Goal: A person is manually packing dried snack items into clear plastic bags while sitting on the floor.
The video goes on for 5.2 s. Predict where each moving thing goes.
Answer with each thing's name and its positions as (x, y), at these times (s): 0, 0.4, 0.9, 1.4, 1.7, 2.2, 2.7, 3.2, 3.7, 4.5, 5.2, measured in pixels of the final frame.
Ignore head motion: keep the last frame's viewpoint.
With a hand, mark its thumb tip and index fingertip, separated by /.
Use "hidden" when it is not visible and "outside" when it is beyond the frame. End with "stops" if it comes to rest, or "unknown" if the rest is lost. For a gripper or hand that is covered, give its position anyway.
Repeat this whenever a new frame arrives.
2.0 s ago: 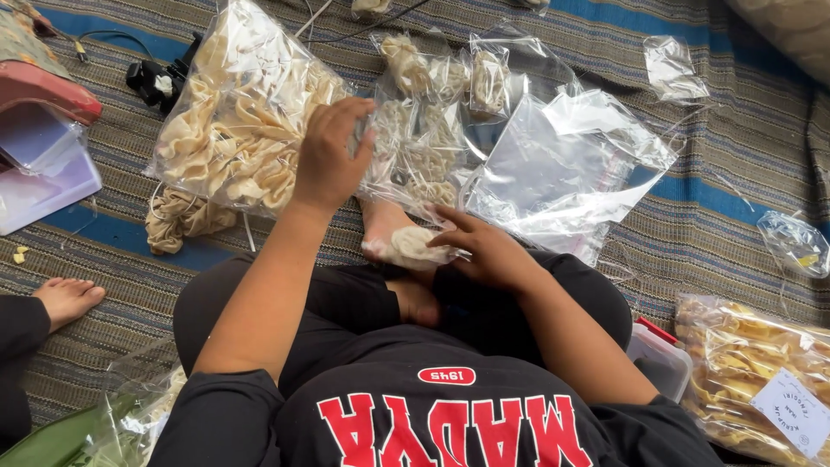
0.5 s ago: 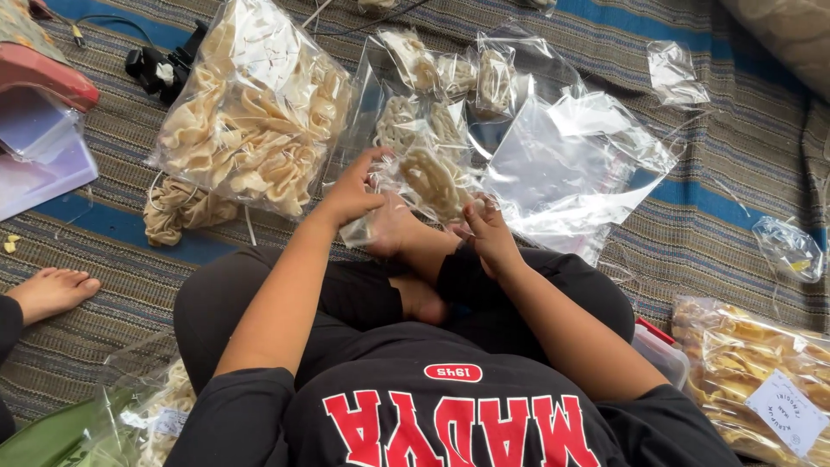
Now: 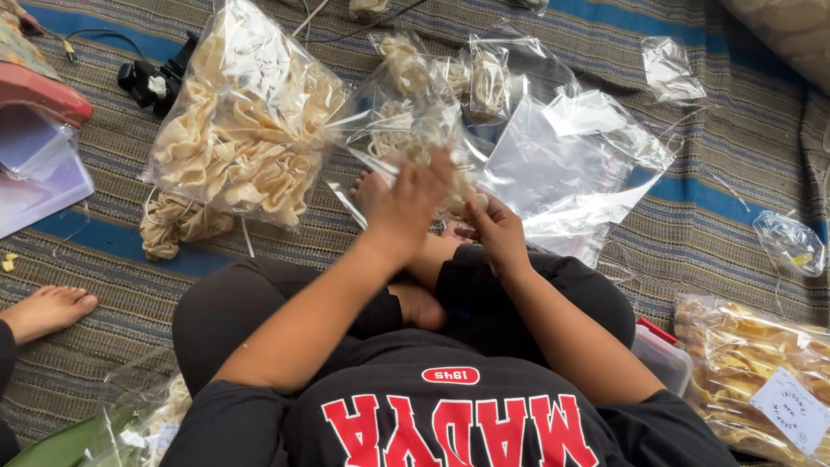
small wrapped cracker packet: (454, 184) (481, 151) (530, 126) (567, 119) (562, 89) (513, 83) (470, 109) (510, 94) (565, 72) (558, 47) (517, 96)
large clear plastic bag: (409, 136) (454, 124) (528, 164) (553, 174) (553, 168) (533, 131) (490, 131) (538, 144) (561, 156) (538, 181) (531, 180)
left hand: (413, 206)/(443, 166) (492, 231)/(519, 210) (519, 328)/(545, 332) (487, 273)/(482, 235) (491, 294)/(486, 282) (546, 286)/(579, 294) (597, 369)/(597, 358) (592, 336)/(593, 327) (476, 248)/(464, 212) (443, 228)/(447, 234) (458, 185)/(449, 179)
right hand: (467, 203)/(470, 189) (494, 199)/(483, 198) (523, 184)/(548, 162) (546, 177)/(587, 153) (542, 146)/(579, 123) (505, 153)/(549, 124) (517, 180)/(547, 158) (505, 171)/(535, 137) (550, 142)/(589, 116) (559, 96)/(575, 87) (527, 132)/(535, 128)

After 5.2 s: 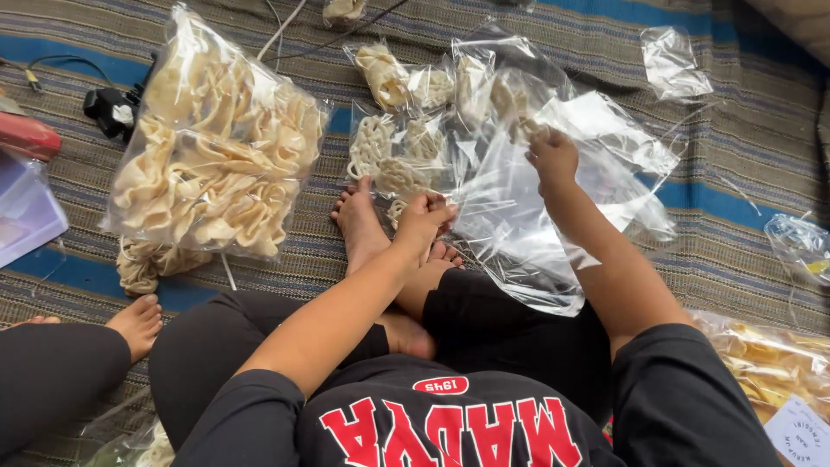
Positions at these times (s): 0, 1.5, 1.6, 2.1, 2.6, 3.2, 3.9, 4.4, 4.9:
small wrapped cracker packet: (515, 104) (509, 135) (506, 133) (502, 132) (534, 128) (542, 145) stops
large clear plastic bag: (532, 195) (523, 216) (520, 214) (522, 201) (519, 194) (527, 204) (516, 217) (518, 224) (522, 220)
left hand: (454, 207)/(444, 199) (440, 221)/(435, 213) (439, 219)/(433, 211) (439, 212)/(428, 211) (440, 220)/(433, 213) (442, 193)/(437, 186) (431, 195)/(419, 196) (376, 190)/(366, 174) (400, 179)/(369, 157)
right hand: (526, 141)/(536, 136) (526, 151)/(532, 166) (525, 145)/(526, 156) (481, 165)/(486, 151) (490, 156)/(505, 152) (487, 194)/(498, 159) (500, 312)/(506, 294) (465, 279)/(465, 280) (453, 273)/(457, 280)

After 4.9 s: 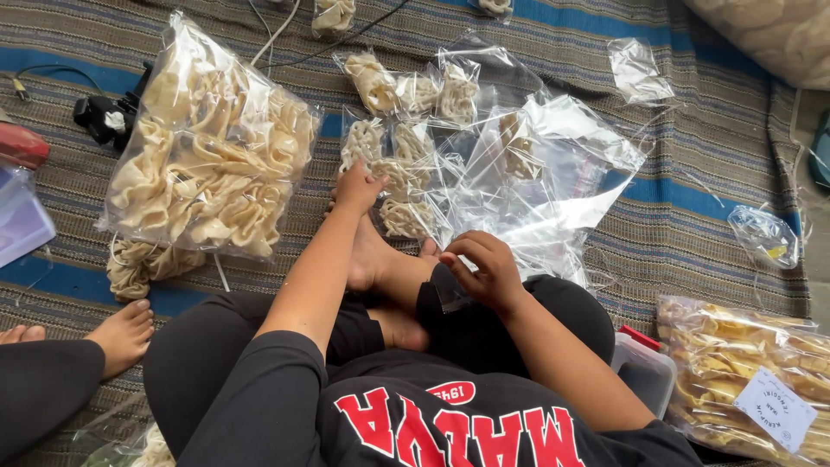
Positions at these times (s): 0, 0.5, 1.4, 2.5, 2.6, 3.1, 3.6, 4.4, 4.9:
large clear plastic bag: (503, 201) (496, 198) (504, 219) stops
small wrapped round white cracker packet: (396, 176) (393, 174) (423, 253) (424, 256) (423, 255) (439, 232) (444, 222) stops
left hand: (387, 176)/(357, 157) (383, 172)/(358, 157) (397, 260)/(391, 216) (368, 219)/(399, 215) (364, 216)/(394, 210) (391, 245)/(378, 204) (378, 231)/(373, 211) (373, 228)/(373, 229) (372, 230)/(372, 232)
right hand: (442, 251)/(446, 258) (445, 246)/(448, 255) (463, 251)/(460, 240) (491, 235)/(456, 229) (493, 233)/(462, 229) (514, 221)/(471, 209) (478, 246)/(489, 219) stops

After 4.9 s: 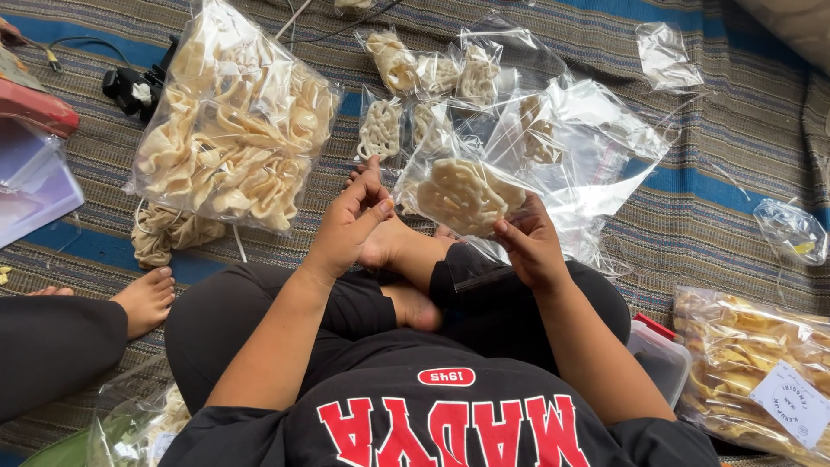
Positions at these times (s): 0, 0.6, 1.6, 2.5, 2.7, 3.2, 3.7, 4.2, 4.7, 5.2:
large clear plastic bag: (529, 175) (529, 175) (529, 175) (529, 175) (529, 175) (529, 175) (534, 195) (541, 189) (543, 179) (567, 175)
small wrapped round white cracker packet: (464, 196) (447, 209) (478, 182) (418, 213) (420, 215) (654, 149) (684, 194) (654, 198) (594, 262) (573, 175)
left hand: (389, 199)/(388, 201) (393, 203)/(383, 166) (396, 197)/(403, 190) (408, 215)/(402, 192) (412, 216)/(405, 192) (477, 261)/(484, 237) (472, 247)/(487, 244) (486, 210)/(515, 203) (496, 224)/(546, 174) (555, 236)/(594, 205)
right hand: (498, 221)/(507, 190) (480, 232)/(485, 200) (484, 216)/(504, 185) (455, 254)/(454, 216) (451, 262)/(456, 204) (649, 215)/(681, 183) (702, 246)/(722, 222) (668, 245)/(702, 220) (625, 298)/(630, 263) (596, 219)/(603, 210)

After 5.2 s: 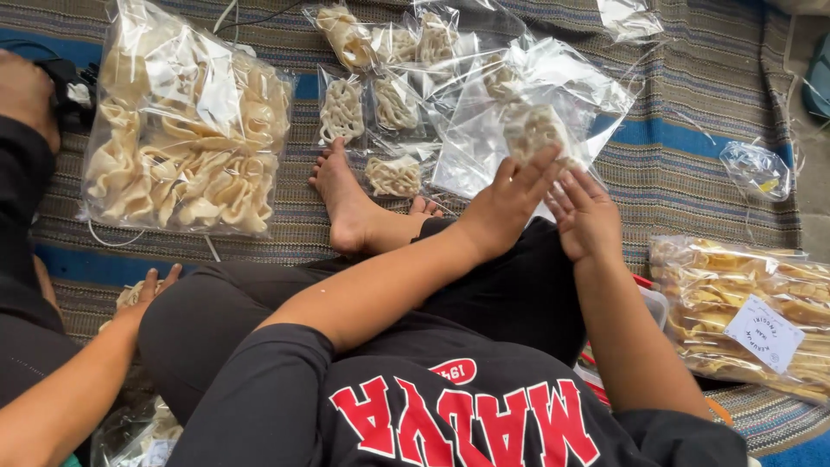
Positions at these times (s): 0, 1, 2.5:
large clear plastic bag: (516, 130) (494, 105) (531, 92)
small wrapped round white cracker packet: (536, 136) (495, 87) (534, 65)
left hand: (522, 198)/(556, 162) (506, 197)/(528, 183) (429, 199)/(491, 187)
right hand: (562, 177)/(569, 169) (487, 120)/(510, 117) (550, 81)/(548, 87)

